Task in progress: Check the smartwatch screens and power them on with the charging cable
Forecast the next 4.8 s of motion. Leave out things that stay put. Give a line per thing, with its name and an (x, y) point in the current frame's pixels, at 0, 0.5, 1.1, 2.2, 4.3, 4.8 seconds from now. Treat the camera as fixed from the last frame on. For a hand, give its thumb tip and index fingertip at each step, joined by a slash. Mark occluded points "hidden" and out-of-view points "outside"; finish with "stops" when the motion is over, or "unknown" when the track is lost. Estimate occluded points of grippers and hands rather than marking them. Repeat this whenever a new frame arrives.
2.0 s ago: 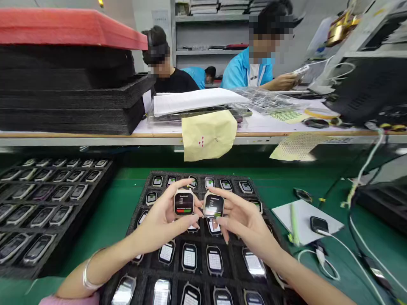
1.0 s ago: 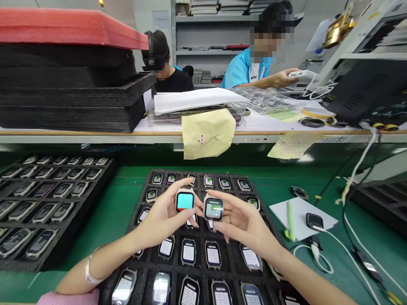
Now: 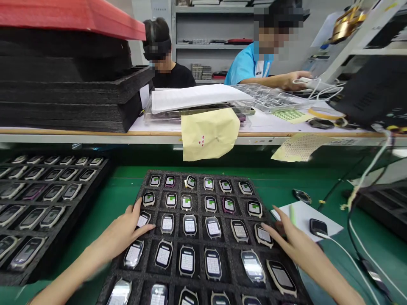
black foam tray of smartwatches: (200, 247) (199, 223) stops
silver smartwatch: (144, 220) (148, 196) (146, 197) (194, 214) hidden hidden
silver smartwatch: (263, 235) (250, 204) (259, 198) (220, 196) hidden hidden
left hand: (151, 217)/(144, 198) (144, 203)/(150, 192) (145, 200)/(152, 191) (194, 215)/(198, 185) unknown
right hand: (266, 221)/(270, 205) (251, 208)/(248, 198) (257, 201)/(255, 189) (220, 190)/(212, 179) unknown

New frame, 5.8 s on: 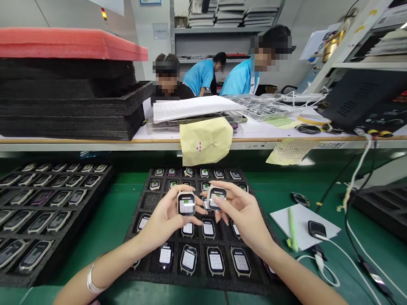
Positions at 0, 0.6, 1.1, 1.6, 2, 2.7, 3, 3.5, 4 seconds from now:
silver smartwatch: (186, 204) (180, 204) (180, 204) (179, 200) (173, 203) hidden hidden hidden hidden
silver smartwatch: (217, 197) (212, 201) (214, 204) (210, 203) (228, 201) (247, 206) hidden hidden hidden
silver smartwatch: (171, 201) (171, 201) (171, 201) (171, 201) (171, 201) (171, 201) (171, 202) (172, 171) (181, 187)
silver smartwatch: (230, 205) (230, 205) (230, 205) (230, 205) (230, 205) (230, 205) (229, 203) (225, 189) (209, 192)
left hand: (195, 211)/(195, 190) (193, 215)/(188, 190) (190, 204)/(188, 192) (192, 209)/(187, 186) (182, 212)/(178, 185) (162, 205)/(166, 195) (169, 207)/(171, 200) (172, 183)/(172, 166) (181, 200)/(188, 179)
right hand: (213, 196)/(209, 182) (211, 207)/(208, 182) (217, 197)/(210, 185) (211, 214)/(206, 185) (227, 209)/(226, 187) (240, 207)/(234, 199) (228, 210)/(224, 199) (224, 198)/(215, 180) (208, 201)/(205, 176)

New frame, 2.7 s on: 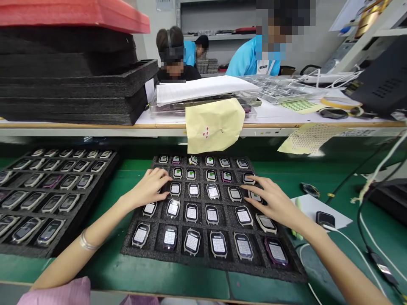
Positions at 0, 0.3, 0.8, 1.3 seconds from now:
silver smartwatch: (176, 189) (175, 189) (176, 159) (187, 175)
silver smartwatch: (235, 193) (235, 193) (231, 178) (216, 180)
left hand: (167, 193)/(171, 183) (174, 195)/(176, 187) (177, 170)/(177, 154) (187, 188)/(195, 167)
right hand: (247, 197)/(241, 189) (234, 199)/(230, 189) (233, 188)/(224, 169) (215, 190)/(212, 164)

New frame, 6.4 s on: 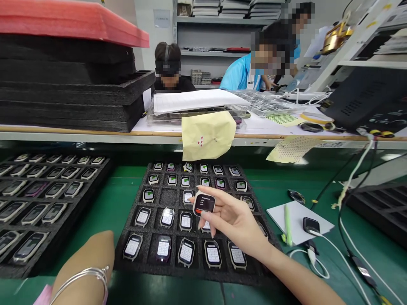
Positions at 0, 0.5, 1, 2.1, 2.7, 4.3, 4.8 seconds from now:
silver smartwatch: hidden hidden (130, 200) (177, 194) (175, 195) hidden hidden
silver smartwatch: (204, 204) (205, 207) (205, 203) (207, 200) (206, 201) (223, 198) (223, 198)
right hand: (205, 214)/(199, 186) (209, 202)/(199, 188) (205, 213)/(199, 185) (208, 206)/(202, 182) (209, 207)/(202, 183) unknown

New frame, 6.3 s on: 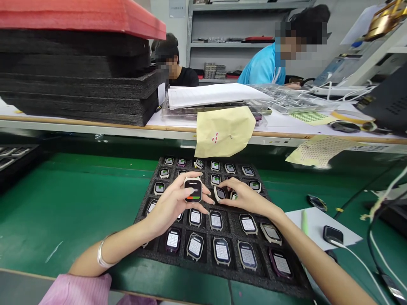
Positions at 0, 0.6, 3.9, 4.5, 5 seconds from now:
silver smartwatch: (193, 190) (184, 186) hidden (199, 193) (196, 192)
silver smartwatch: (220, 194) (233, 189) (229, 189) (232, 193) (227, 191)
left hand: (194, 186)/(202, 175) (183, 180)/(192, 167) unknown
right hand: (219, 200)/(217, 189) (224, 202)/(224, 172) (228, 197)/(224, 169) (228, 190)/(222, 175) (226, 199)/(223, 170)

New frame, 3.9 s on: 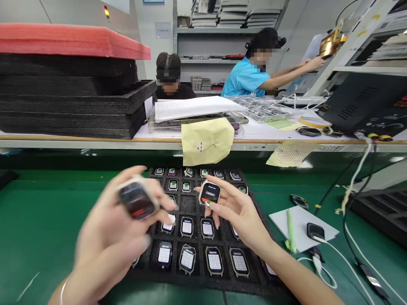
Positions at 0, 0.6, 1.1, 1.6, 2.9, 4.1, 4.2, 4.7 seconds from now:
silver smartwatch: (211, 194) (213, 198) (208, 197) (212, 203) stops
silver smartwatch: (141, 220) (141, 220) (141, 220) (141, 220) hidden (163, 195) (178, 191) (185, 192)
silver smartwatch: (256, 236) (256, 236) (256, 236) (256, 236) (256, 236) (250, 201) (236, 190) (214, 189)
right hand: (211, 202)/(207, 175) (211, 195)/(206, 182) (209, 204)/(205, 177) (214, 197)/(205, 184) (210, 208)/(203, 194) (248, 211)/(245, 191) (232, 202)/(233, 180) (218, 184)/(211, 176)

